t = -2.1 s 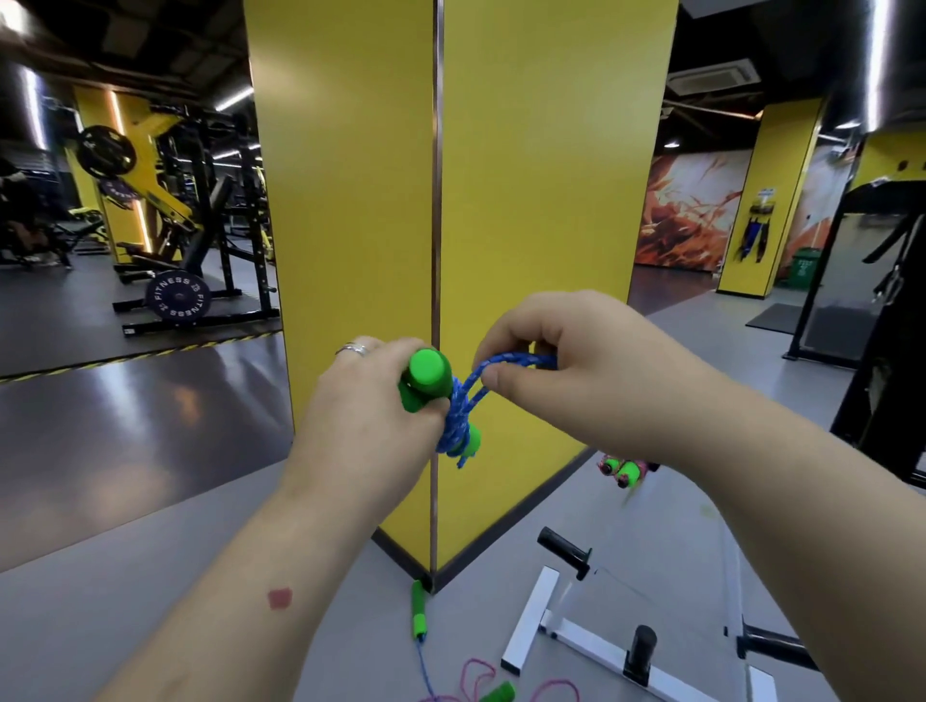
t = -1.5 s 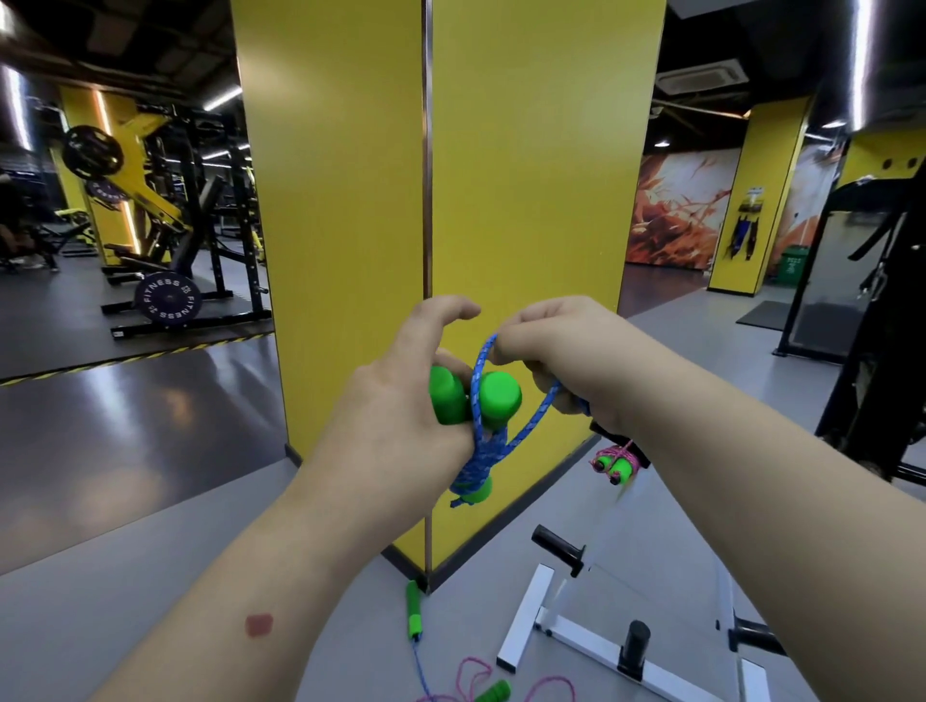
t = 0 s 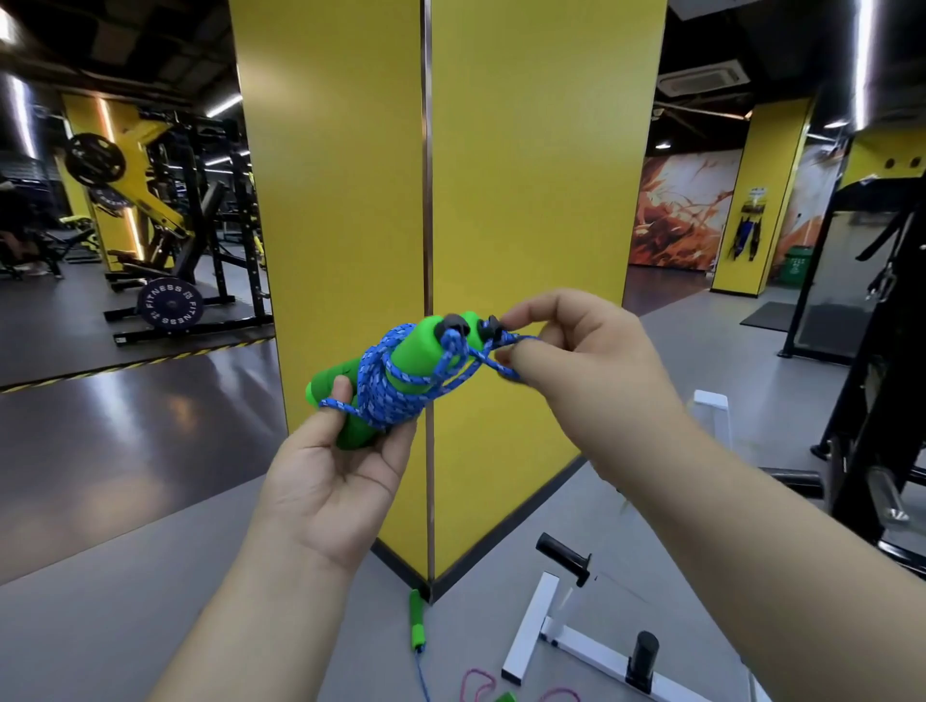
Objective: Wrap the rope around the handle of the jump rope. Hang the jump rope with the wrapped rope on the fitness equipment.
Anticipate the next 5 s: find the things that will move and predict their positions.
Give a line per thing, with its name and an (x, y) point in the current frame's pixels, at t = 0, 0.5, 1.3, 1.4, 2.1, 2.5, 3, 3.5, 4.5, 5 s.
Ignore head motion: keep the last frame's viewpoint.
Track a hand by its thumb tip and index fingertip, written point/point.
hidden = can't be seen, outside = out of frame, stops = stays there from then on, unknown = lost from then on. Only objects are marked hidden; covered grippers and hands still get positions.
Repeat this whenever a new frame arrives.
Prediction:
blue jump rope with green handles: (394, 379) (430, 393) (522, 452) (528, 452) (569, 450) (584, 456) (581, 454) (590, 456) (600, 462) (605, 466)
left hand: (358, 372)/(374, 362) (407, 401)/(430, 408) (544, 457)/(537, 459) (546, 454)/(539, 458) (582, 451)/(570, 457) (586, 421)/(596, 428) (580, 423)/(584, 430) (590, 436)/(592, 451) (601, 447)/(611, 452) (599, 444)/(588, 425)
right hand: (522, 357)/(507, 333) (519, 328)/(505, 316) (569, 396)/(558, 400) (566, 402)/(558, 409) (588, 422)/(578, 420) (597, 426)/(579, 426) unknown

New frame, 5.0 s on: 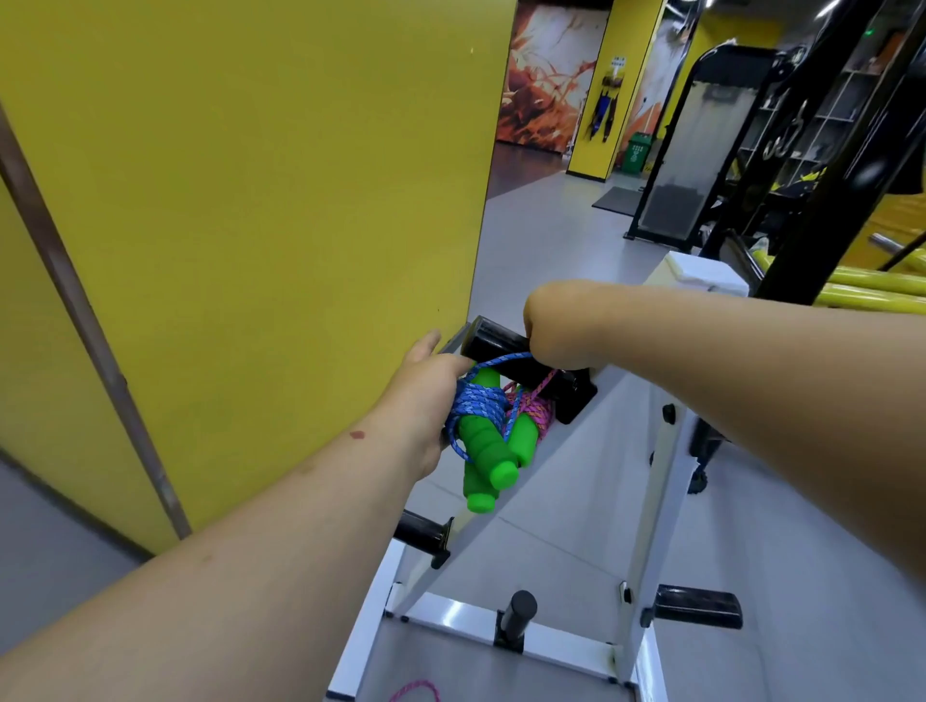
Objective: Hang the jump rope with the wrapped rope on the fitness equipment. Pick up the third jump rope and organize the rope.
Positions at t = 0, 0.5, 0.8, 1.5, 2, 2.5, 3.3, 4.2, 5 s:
pink jump rope with green handles: (415, 690) (415, 690) (415, 690) (415, 690) (415, 690) (415, 690) (415, 690) outside outside
left hand: (467, 368)/(447, 331) (417, 381)/(389, 359) (434, 414)/(417, 374) (466, 429)/(452, 372) (434, 416)/(431, 373) (242, 546)/(261, 505) outside outside outside
right hand: (548, 335)/(559, 347) (555, 345)/(560, 350) (556, 345)/(544, 344) (567, 376)/(562, 362) (538, 366)/(528, 357) (356, 520)/(337, 488) outside outside outside

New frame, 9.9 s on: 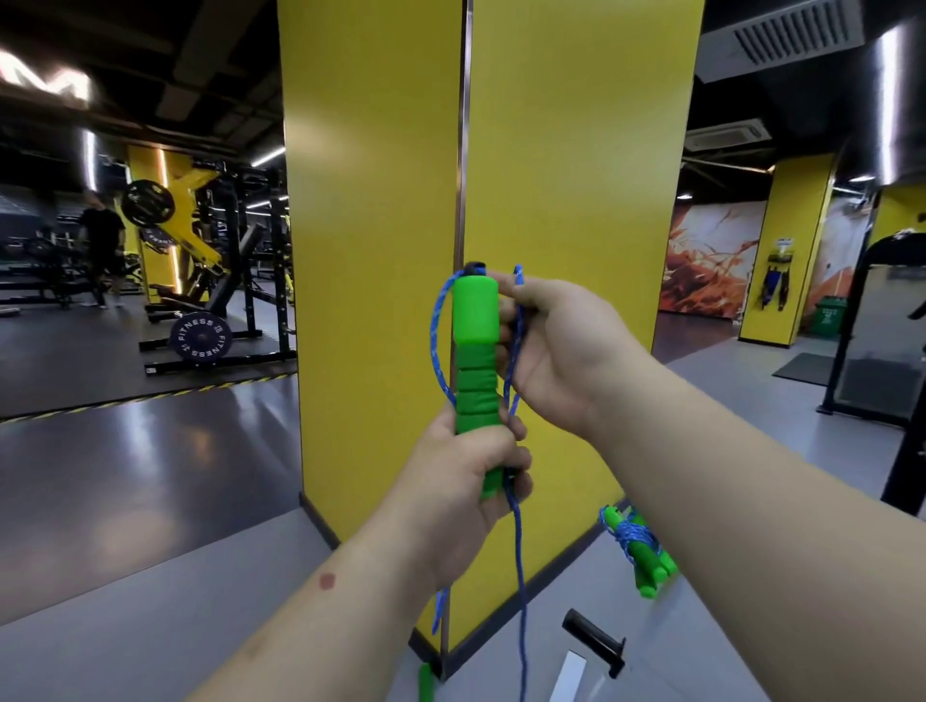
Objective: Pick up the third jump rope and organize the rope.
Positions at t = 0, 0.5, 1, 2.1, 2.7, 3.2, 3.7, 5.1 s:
blue jump rope with green handles: (479, 379) (420, 294) (436, 322) (416, 300) (411, 288) (468, 385) (437, 360) (538, 480)
left hand: (522, 459)/(512, 417) (471, 354)/(457, 328) (481, 394)/(470, 357) (465, 362)/(449, 329) (460, 327)/(444, 299) (507, 476)/(498, 430) (462, 350)/(448, 318) (566, 590)/(592, 519)
right hand: (506, 297)/(477, 287) (516, 393)/(493, 420) (508, 411)/(476, 385) (496, 359)/(481, 372) (485, 425)/(453, 427) (496, 273)/(467, 262) (505, 388)/(493, 416) (601, 215)/(588, 200)

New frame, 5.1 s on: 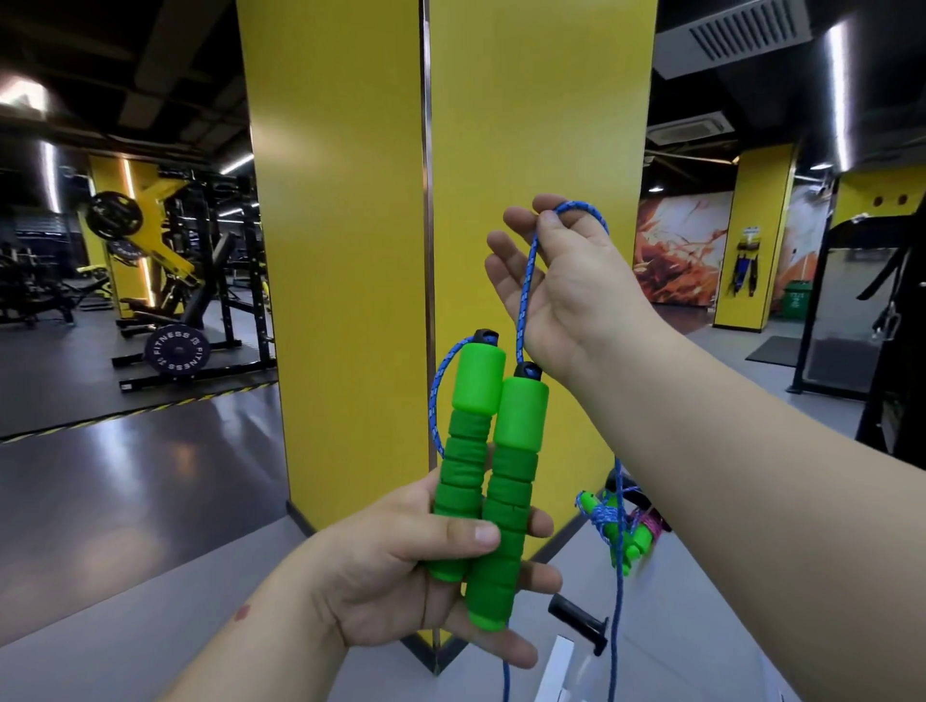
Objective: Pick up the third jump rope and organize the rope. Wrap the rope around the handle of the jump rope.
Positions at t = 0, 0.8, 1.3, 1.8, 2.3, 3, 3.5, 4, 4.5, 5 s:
blue jump rope with green handles: (491, 463) (473, 435) (487, 402) (471, 402) (471, 419) (450, 386) (455, 475) (441, 546) (488, 535) (426, 487)
left hand: (513, 557)/(540, 495) (483, 522)/(495, 435) (509, 449)/(472, 394) (508, 445)/(441, 410) (483, 482)/(446, 445) (426, 449)/(405, 402) (440, 544)/(437, 496) (357, 546)/(419, 483) (412, 594)/(440, 569) (355, 530)/(378, 507)
right hand: (542, 221)/(527, 208) (464, 307)/(458, 326) (476, 283)/(475, 319) (460, 321)/(457, 321) (509, 297)/(474, 325) (481, 386)/(473, 396) (477, 481)/(490, 506) (472, 555)/(492, 538) (489, 505)/(497, 513) (462, 537)/(486, 557)

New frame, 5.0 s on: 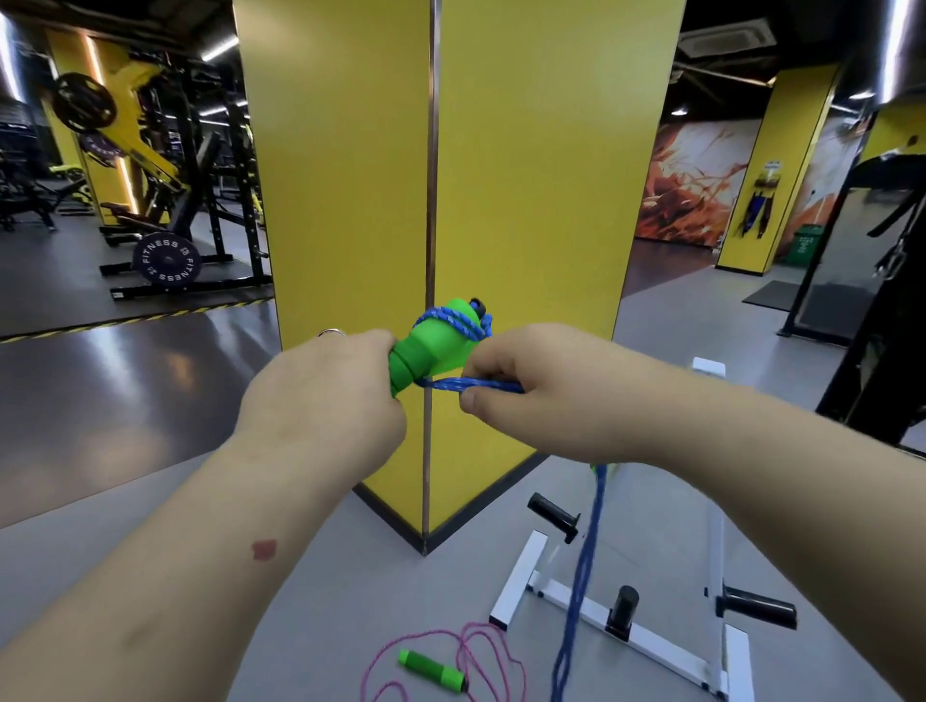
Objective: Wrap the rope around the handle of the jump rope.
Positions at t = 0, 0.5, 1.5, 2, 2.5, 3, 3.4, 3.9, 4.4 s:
blue jump rope with green handles: (428, 352) (464, 343) (427, 324) (469, 417) (430, 322) (485, 386) (427, 294) (479, 408) (432, 269)
left hand: (360, 389)/(381, 372) (393, 387)/(435, 386) (431, 405)/(441, 376) (391, 429)/(430, 421) (422, 362)/(399, 323) (449, 415)/(456, 362) (411, 330)/(383, 293) (438, 413)/(487, 369) (428, 307)/(437, 274)
right hand: (461, 392)/(482, 412) (483, 379)/(497, 382) (443, 376)/(466, 395) (453, 357)/(473, 339) (451, 388)/(475, 417) (470, 319)/(489, 325) (448, 343)/(452, 384) (465, 378)/(482, 357) (446, 337)/(450, 378)

